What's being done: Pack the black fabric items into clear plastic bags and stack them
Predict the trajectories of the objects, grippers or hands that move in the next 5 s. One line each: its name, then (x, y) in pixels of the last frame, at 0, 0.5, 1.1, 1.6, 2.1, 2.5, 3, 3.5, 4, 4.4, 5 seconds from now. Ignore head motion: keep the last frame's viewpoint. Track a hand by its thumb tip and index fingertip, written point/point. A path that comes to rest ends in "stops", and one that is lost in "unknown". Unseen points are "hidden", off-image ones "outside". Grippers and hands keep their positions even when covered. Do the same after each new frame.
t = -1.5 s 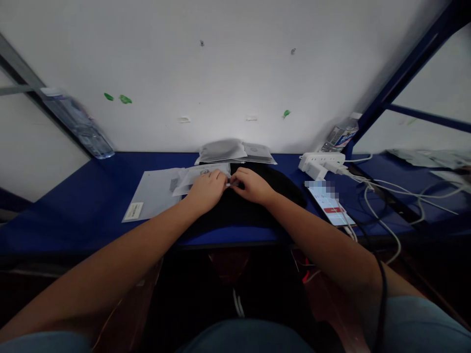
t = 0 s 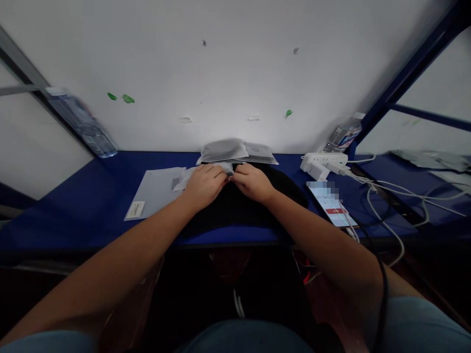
left hand: (227, 179)/(224, 182) (227, 181)/(226, 184) (229, 182)/(226, 185) (229, 181)/(226, 183) (228, 185)/(230, 186) (228, 187)/(230, 188) (228, 187)/(228, 186) (228, 182)/(228, 184) (228, 180)/(227, 184) (221, 184)/(225, 167) (209, 175)/(220, 161)
right hand: (232, 179)/(232, 184) (231, 185)/(232, 187) (232, 182)/(232, 185) (233, 179)/(233, 184) (231, 187)/(233, 191) (231, 189)/(233, 193) (230, 185)/(231, 188) (232, 183)/(231, 184) (238, 180)/(240, 184) (239, 180)/(241, 184) (240, 193)/(241, 175)

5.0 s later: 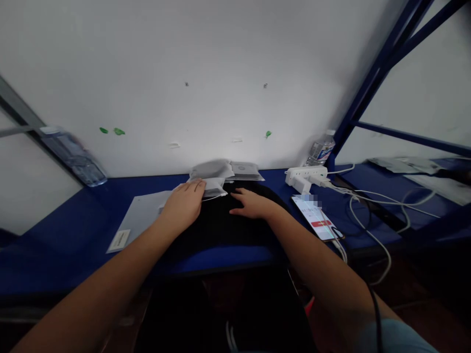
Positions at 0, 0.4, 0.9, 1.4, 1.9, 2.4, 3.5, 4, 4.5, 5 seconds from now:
filled translucent plastic bag: (199, 190) (234, 157) (235, 160) stops
black fabric garment: (226, 216) (226, 216) (226, 216) (226, 216) (226, 216) (227, 222) (231, 213) (228, 214) (225, 222) (226, 202)
left hand: (197, 197)/(207, 183) (237, 159)/(242, 152) (249, 175)/(247, 157) (210, 223)/(214, 206) (212, 230)/(215, 212) (211, 229)/(213, 211) (207, 238)/(223, 230) (182, 247)/(194, 243) (173, 234)/(180, 236) (193, 190)/(193, 193)
right hand: (230, 213)/(230, 194) (228, 212)/(229, 194) (231, 220)/(229, 197) (229, 220)/(230, 203) (234, 224)/(235, 204) (237, 219)/(236, 200) (263, 239)/(243, 224) (264, 232)/(252, 228) (265, 219)/(258, 215) (254, 192)/(251, 192)

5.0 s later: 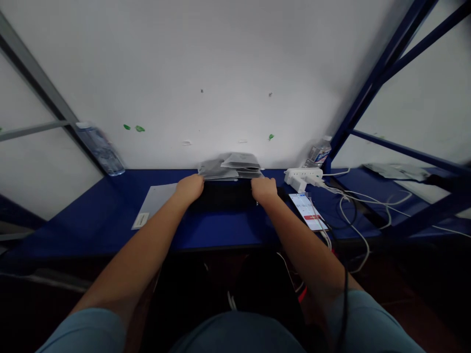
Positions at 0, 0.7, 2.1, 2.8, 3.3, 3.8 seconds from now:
left hand: (202, 183)/(201, 186) (211, 191)/(213, 186) (228, 209)/(230, 199) (223, 202)/(225, 192) (216, 200)/(220, 191) (215, 198)/(218, 189)
right hand: (255, 188)/(253, 187) (249, 190)/(250, 187) (236, 200)/(238, 195) (262, 189)/(267, 182) (265, 194)/(271, 193) (264, 187)/(270, 186)

